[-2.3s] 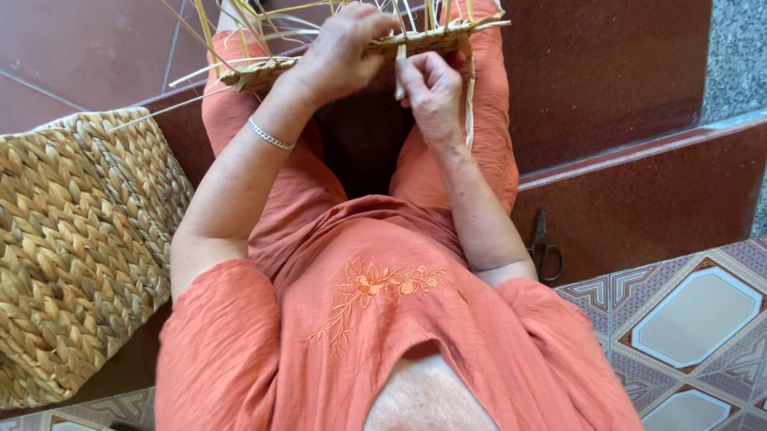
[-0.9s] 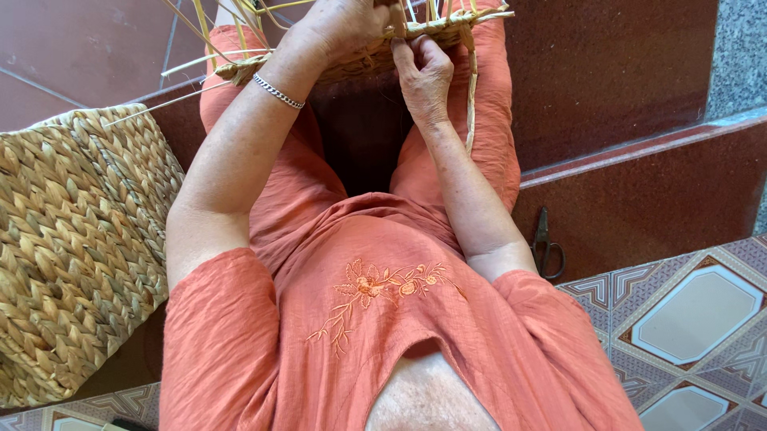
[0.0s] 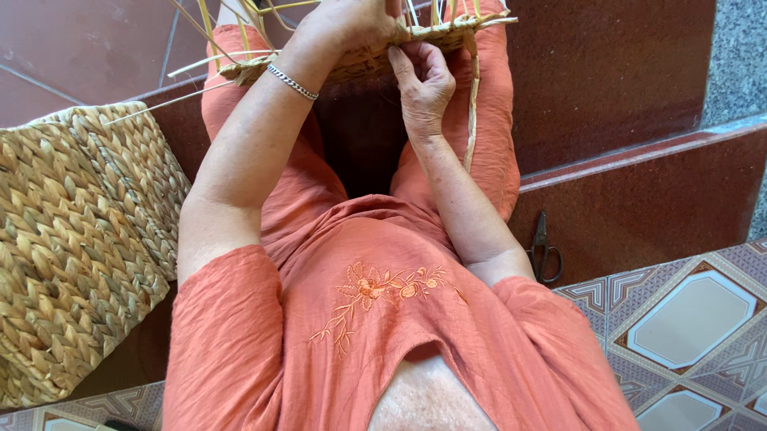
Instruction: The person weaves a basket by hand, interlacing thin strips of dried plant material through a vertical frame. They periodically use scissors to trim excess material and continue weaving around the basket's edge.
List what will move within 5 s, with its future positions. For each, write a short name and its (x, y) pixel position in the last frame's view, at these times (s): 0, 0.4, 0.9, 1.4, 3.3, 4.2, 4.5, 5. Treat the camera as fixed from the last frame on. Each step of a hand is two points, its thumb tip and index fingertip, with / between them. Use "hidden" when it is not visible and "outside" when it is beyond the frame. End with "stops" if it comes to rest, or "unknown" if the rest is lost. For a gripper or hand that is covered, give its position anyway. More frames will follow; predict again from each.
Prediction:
short dried plant strip: (399, 29) (392, 58) (388, 63) (387, 30) (385, 32) (390, 50) (386, 49) (387, 36)
right hand: (396, 45)/(402, 41) (389, 75)/(394, 75) (389, 67)/(393, 70) (397, 54)/(399, 23) (386, 43)/(394, 55) (390, 67)/(393, 66) (384, 58)/(390, 64) (397, 53)/(399, 56)

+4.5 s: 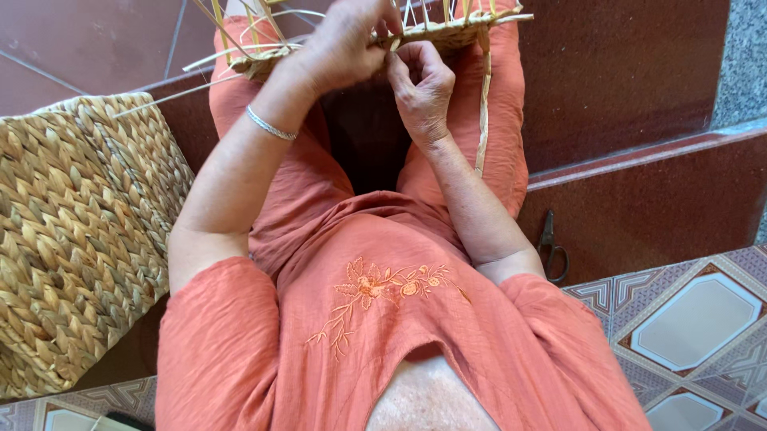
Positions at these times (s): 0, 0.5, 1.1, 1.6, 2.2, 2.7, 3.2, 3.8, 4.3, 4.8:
partly woven basket on a frame: (376, 50) (376, 51) (370, 52) (369, 51) (368, 52) (365, 44) (328, 24) (314, 44) (325, 51) (336, 49)
black scissors: (549, 248) (549, 248) (549, 248) (549, 248) (549, 248) (549, 248) (549, 248) (527, 241) (550, 151) (522, 68)
long flat dried plant strip: (485, 105) (485, 105) (485, 105) (485, 105) (485, 105) (485, 105) (485, 105) (485, 105) (484, 120) (453, 113)
short dried plant strip: (394, 44) (396, 31) (393, 31) (392, 29) (387, 41) hidden hidden hidden hidden hidden
left hand: (384, 42)/(394, 28) (390, 16)/(393, 16) (374, 25)/(381, 21) (380, 26)/(385, 19) (388, 32)/(383, 31) (375, 35)/(372, 30) (300, 4)/(298, 6) (398, 74)/(400, 70) (451, 42)/(450, 43) (442, 58)/(445, 55)
right hand: (393, 53)/(398, 59) (405, 48)/(408, 51) (391, 40)/(399, 54) (390, 41)/(398, 51) (383, 51)/(390, 55) (378, 50)/(381, 45) (475, 185)/(480, 185) (521, 256)/(537, 247) (541, 162)/(526, 132) (519, 80)/(495, 70)

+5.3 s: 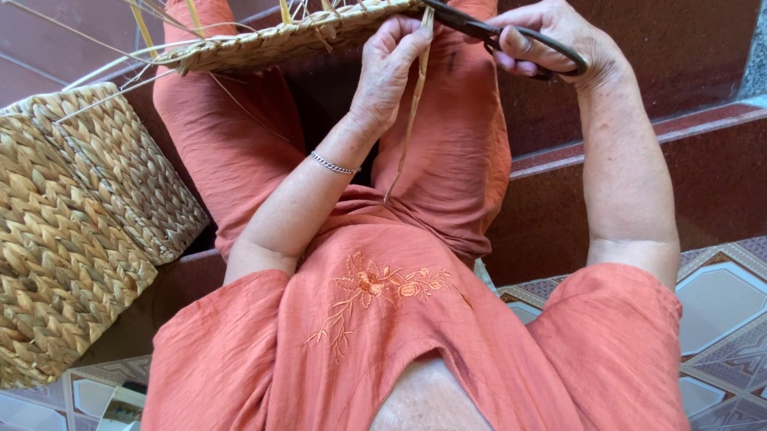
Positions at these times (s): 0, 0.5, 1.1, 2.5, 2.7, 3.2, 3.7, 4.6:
partly woven basket on a frame: (285, 34) (297, 37) (297, 37) (297, 37) (297, 37) (324, 26) (321, 28) (331, 25)
black scissors: (497, 36) (495, 53) (545, 53) (534, 86) stops
long flat dried plant strip: (415, 105) (409, 111) (353, 120) (370, 154) (366, 160) (365, 122) (362, 120) (360, 29)
left hand: (426, 31)/(430, 34) (425, 36)/(425, 44) (346, 30)/(352, 28) (371, 156)/(371, 150) (332, 92)/(330, 80) outside unknown
right hand: (504, 41)/(485, 53) (493, 59)/(486, 58) (517, 66)/(545, 54) (442, 30)/(436, 30) (407, 23)/(404, 23) (391, 14)/(393, 13) (395, 21)/(399, 24) (386, 10)/(390, 22)

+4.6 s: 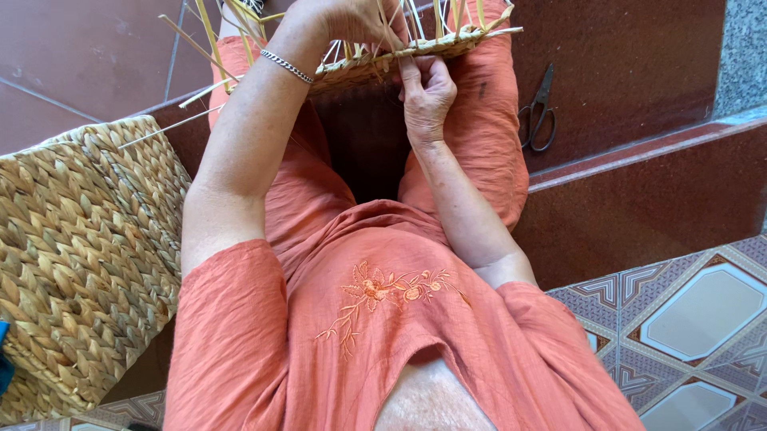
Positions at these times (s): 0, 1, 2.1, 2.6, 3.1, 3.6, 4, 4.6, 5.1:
long flat dried plant strip: (407, 60) (406, 77) (386, 43) (390, 29) (390, 29) (404, 26) stops
left hand: (408, 56)/(407, 52) (391, 55)/(397, 48) (384, 50)/(382, 28) (364, 56)/(373, 53) (385, 8)/outside (400, 44)/(404, 43) (400, 34)/(398, 23) (401, 40)/(391, 35) (398, 48)/(397, 39)
right hand: (405, 49)/(407, 59) (411, 103)/(407, 88) (386, 61)/(395, 62) (392, 45)/(394, 42) (399, 44)/(398, 32) (420, 64)/(426, 49) (403, 76)/(419, 66) (410, 57)/(417, 47) (396, 80)/(400, 77)

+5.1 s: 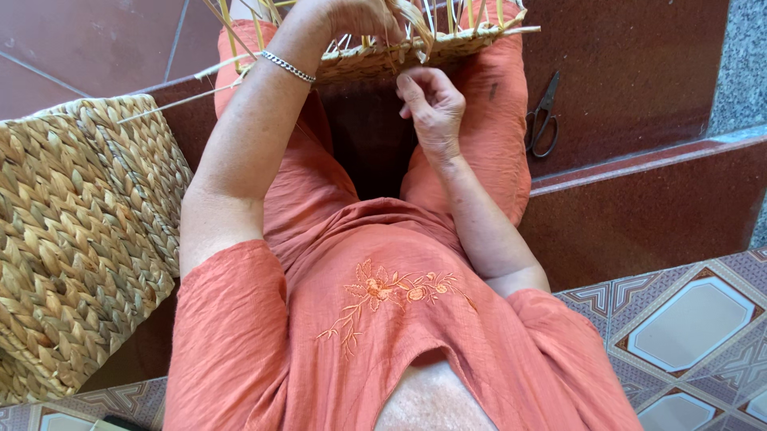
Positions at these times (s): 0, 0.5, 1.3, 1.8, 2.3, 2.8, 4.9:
long flat dried plant strip: (416, 24) (417, 25) (414, 22) (399, 64) (401, 74) (394, 92) (403, 25)
left hand: (408, 45)/(407, 37) (402, 43)/(397, 31) (403, 48)/(400, 26) (404, 47)/(405, 34) (411, 45)/(411, 30) (391, 53)/(392, 44) unknown
right hand: (403, 77)/(407, 74) (394, 63)/(402, 51) (393, 48)/(398, 50) (394, 85)/(401, 86) (400, 110)/(406, 99) (393, 69)/(395, 67) (398, 43)/(399, 55)

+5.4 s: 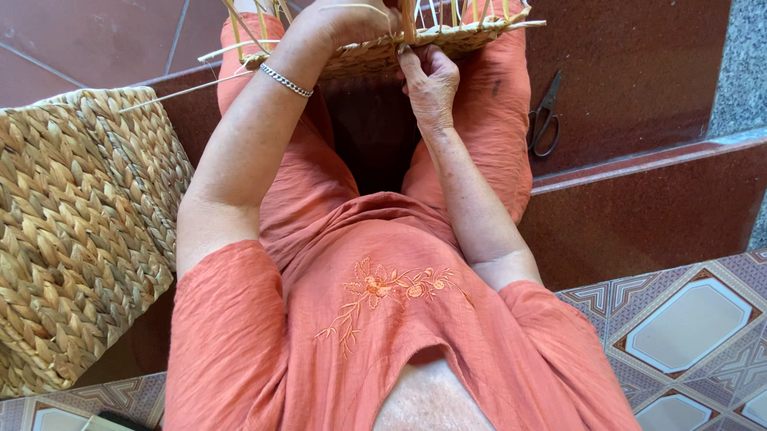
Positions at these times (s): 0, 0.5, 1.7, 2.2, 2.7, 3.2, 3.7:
long flat dried plant strip: (407, 24) (410, 24) (408, 27) (411, 29) (401, 49) (397, 69) (398, 69)
left hand: (411, 24)/(410, 24) (412, 24)/(401, 13) (409, 27)/(414, 21) (389, 23)/(401, 18) (386, 24)/(404, 20) (399, 67)/(404, 32) (397, 48)/(403, 33)
right hand: (401, 43)/(404, 56) (403, 44)/(406, 57) (395, 44)/(402, 49) (406, 53)/(411, 57) (396, 67)/(397, 71) (391, 106)/(397, 92) (387, 78)/(389, 82)

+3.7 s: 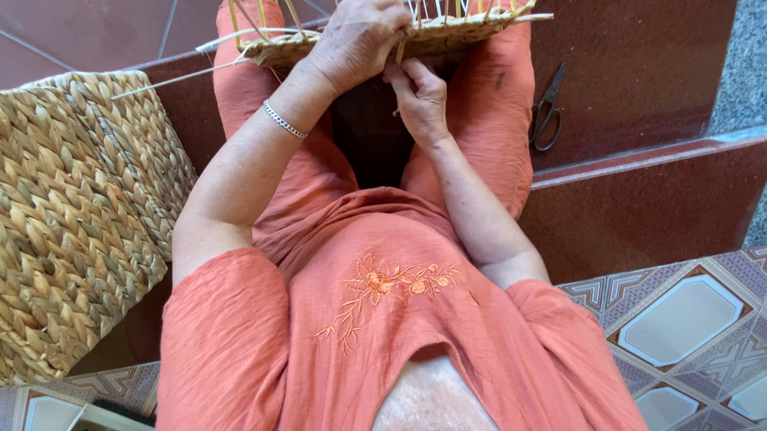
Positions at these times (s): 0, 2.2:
long flat dried plant strip: (399, 57) (399, 16)
right hand: (387, 66)/(389, 71) (392, 30)/(402, 49)

